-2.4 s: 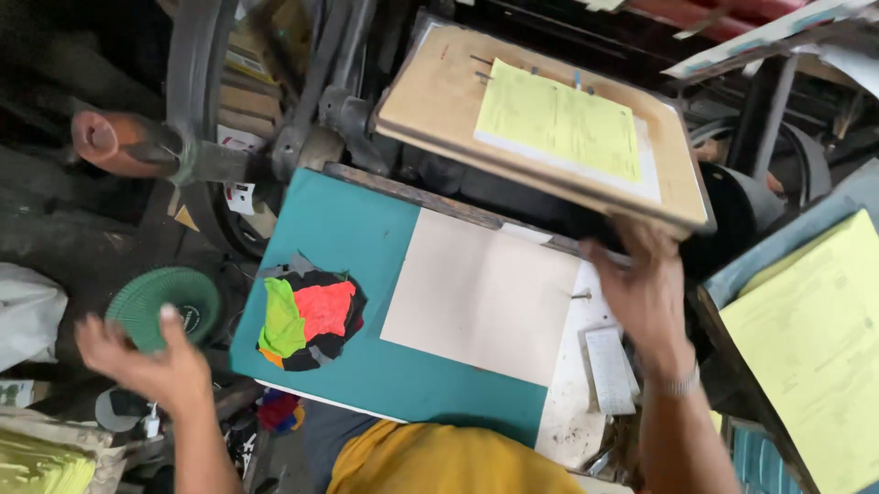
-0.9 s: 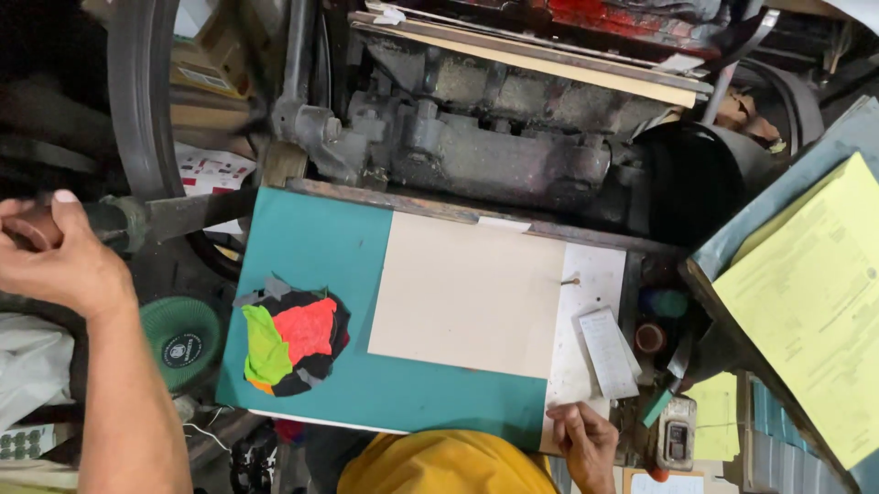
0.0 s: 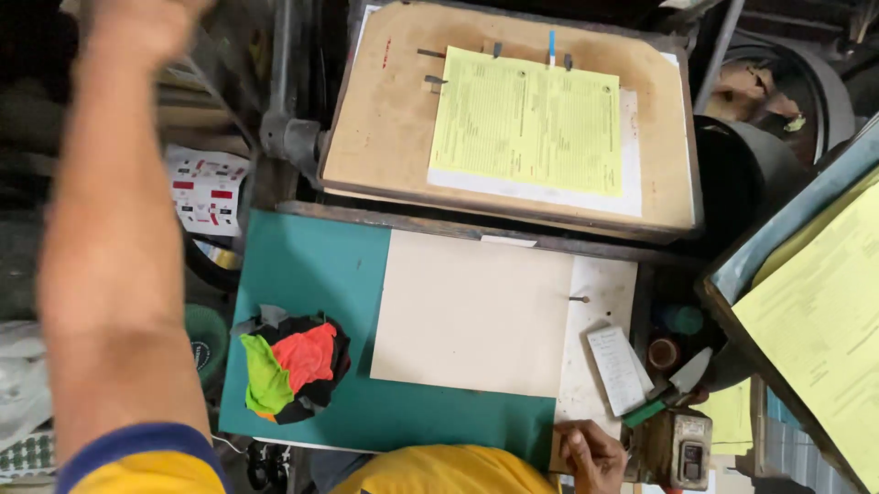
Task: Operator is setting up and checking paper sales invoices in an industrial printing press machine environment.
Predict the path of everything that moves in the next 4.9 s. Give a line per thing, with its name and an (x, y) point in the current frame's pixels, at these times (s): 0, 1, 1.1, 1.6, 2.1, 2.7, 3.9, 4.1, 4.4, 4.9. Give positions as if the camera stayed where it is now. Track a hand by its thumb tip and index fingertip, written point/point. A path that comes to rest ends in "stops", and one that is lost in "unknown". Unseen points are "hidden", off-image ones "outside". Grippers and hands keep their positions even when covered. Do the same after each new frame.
yellow invoice sheet: (527, 121) (524, 163) (509, 189) (437, 338) (450, 345) (459, 339) (459, 341) (459, 339) (467, 333) (467, 329)
right hand: (575, 425)/(563, 430) (560, 411)/(551, 411) (557, 408)/(549, 409) (556, 412)/(549, 412) (557, 419)/(555, 418) (556, 419)/(557, 419) (553, 418)/(554, 417) stops

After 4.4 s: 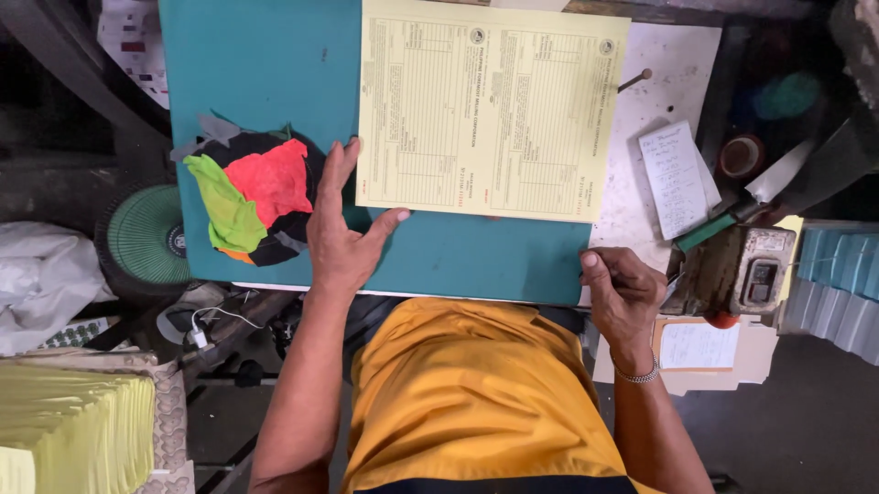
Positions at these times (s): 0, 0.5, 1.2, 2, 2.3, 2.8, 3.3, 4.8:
yellow invoice sheet: (488, 113) (484, 108) (486, 113) (484, 89) (416, 44) (318, 121) (298, 151) (264, 1)
beige cardboard sheet: hidden hidden hidden (484, 105) (419, 68) (217, 169) (194, 207) hidden
left hand: (406, 211)/(335, 143) (403, 207)/(332, 143) (400, 207)/(327, 143) (383, 98)/(390, 57) (323, 210)/(280, 157) (339, 277)/(331, 248) (345, 279)/(330, 251) (383, 275)/(364, 232)
right hand: (587, 252)/(586, 253) (584, 251)/(584, 253) (586, 248)/(585, 252) (578, 228)/(562, 223) (627, 204)/(615, 154) (561, 69)/(554, 23) (525, 55)/(517, 7) unknown

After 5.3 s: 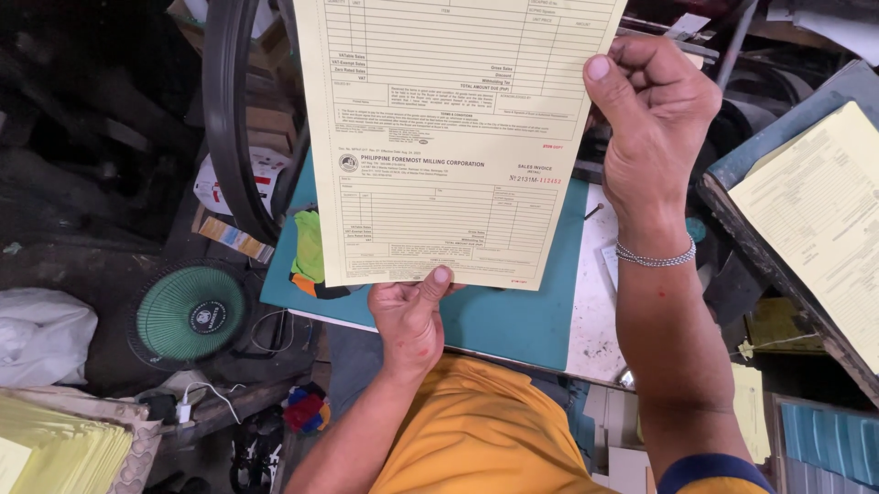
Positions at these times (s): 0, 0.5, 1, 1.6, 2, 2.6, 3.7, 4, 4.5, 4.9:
yellow invoice sheet: (450, 123) (454, 124) (472, 160) (500, 213) (488, 186) (351, 215) (375, 180) (389, 172) (494, 217) (482, 226)
beige cardboard sheet: (442, 123) (448, 124) (468, 160) (475, 193) (497, 224) stops
left hand: (442, 270)/(437, 249) (444, 273)/(437, 252) (398, 257)/(369, 229) (428, 311)/(449, 266) (392, 220)/(398, 204) (120, 126)/(83, 100) (148, 124)/(111, 95) (188, 110)/(157, 87) (402, 273)/(411, 248) (419, 303)/(439, 276)
right hand: (594, 60)/(593, 58) (599, 64)/(597, 57) (572, 157)/(571, 154) (571, 241)/(571, 247) (602, 174)/(613, 156) (504, 189)/(489, 152) (544, 110)/(551, 97) (557, 114)/(568, 87) (596, 278)/(613, 257) (675, 310)/(702, 314)

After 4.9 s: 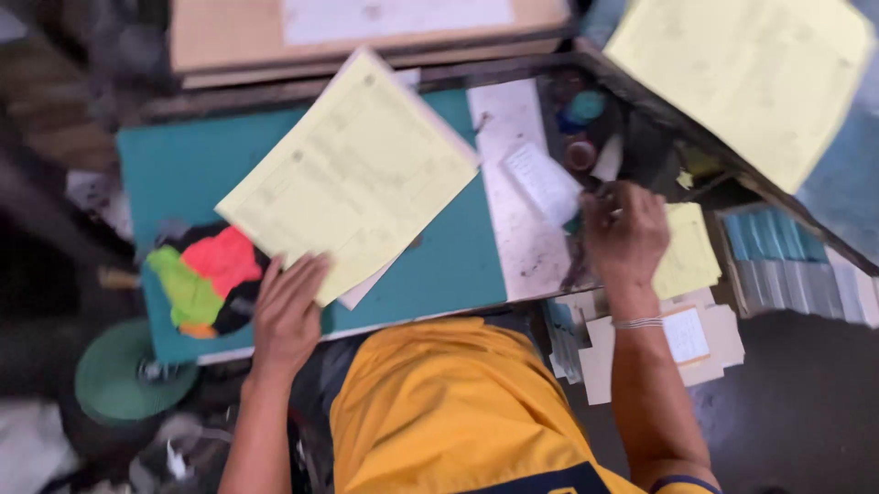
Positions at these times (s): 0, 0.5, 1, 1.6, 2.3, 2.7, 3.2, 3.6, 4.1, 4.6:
yellow invoice sheet: (350, 178) (360, 177) (363, 173) (365, 192) (376, 210) (338, 214) (385, 202) (394, 194) (386, 181) (385, 179)
beige cardboard sheet: (360, 181) (360, 181) (360, 181) (360, 181) (353, 178) (340, 204) (378, 191) (387, 180) (381, 173) hidden
green-handled knife: (596, 185) (597, 205) (502, 242) stops
small dark smooth stone: hidden hidden hidden hidden (594, 165) (562, 169) (536, 156) (523, 133) (458, 51) outside
left hand: (315, 292)/(322, 257) (373, 294)/(320, 240) (359, 289)/(319, 239) (341, 296)/(288, 240) (296, 241)/(270, 227) (245, 235)/(240, 215) (292, 201)/(271, 180) (356, 294)/(302, 194) (358, 268)/(290, 193) (264, 255)/(219, 232)
right hand: (587, 194)/(613, 189) (618, 186)/(635, 174) (593, 190)/(596, 182) (614, 159)/(633, 152) (596, 172)/(593, 160) (564, 175)/(563, 155) (539, 160)/(536, 142) (532, 133)/(529, 117) (470, 45)/(464, 32) outside

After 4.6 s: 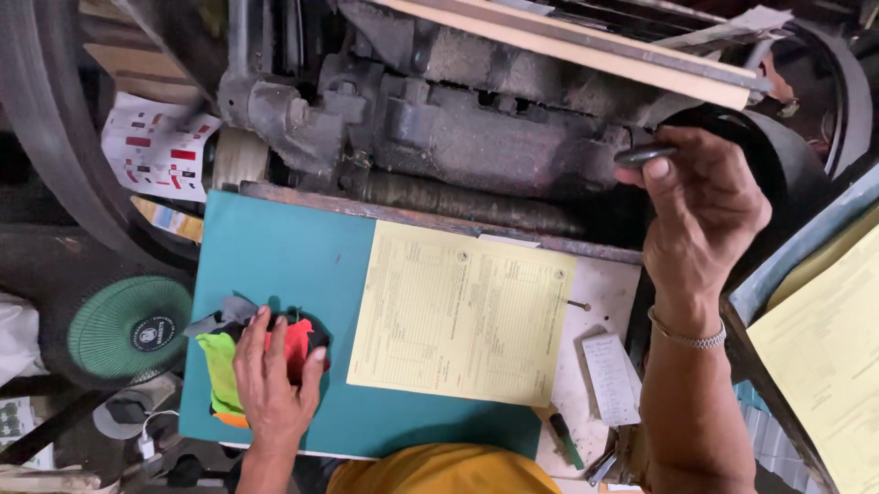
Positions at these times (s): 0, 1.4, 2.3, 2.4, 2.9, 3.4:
small dark smooth stone: (644, 155) (533, 142) (637, 247) (645, 242) (656, 126) (565, 139)
left hand: (320, 348)/(283, 318) (300, 340)/(287, 310) stops
right hand: (660, 156)/(664, 138) (553, 145)/(534, 132) (652, 254)/(645, 229) (657, 249)/(655, 226) (653, 132)/(668, 112) (570, 144)/(565, 132)

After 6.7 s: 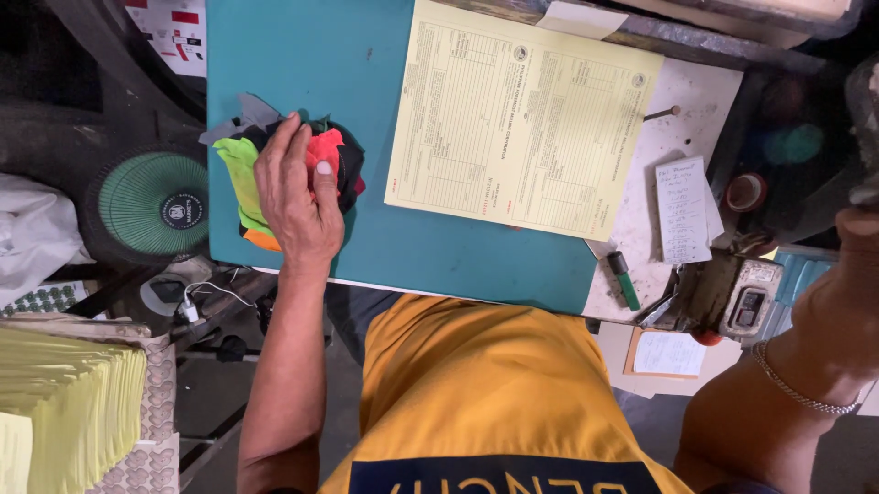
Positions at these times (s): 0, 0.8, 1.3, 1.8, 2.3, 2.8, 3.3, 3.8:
small dark smooth stone: hidden hidden (795, 179) (759, 93) (721, 7) (694, 174) (658, 200) (771, 193)
left hand: (322, 162)/(304, 127) (322, 163)/(304, 129) (316, 172)/(297, 137) (314, 171)/(294, 135) (305, 162)/(282, 126) (305, 158)/(281, 122) (318, 163)/(301, 131) (314, 162)/(293, 129)

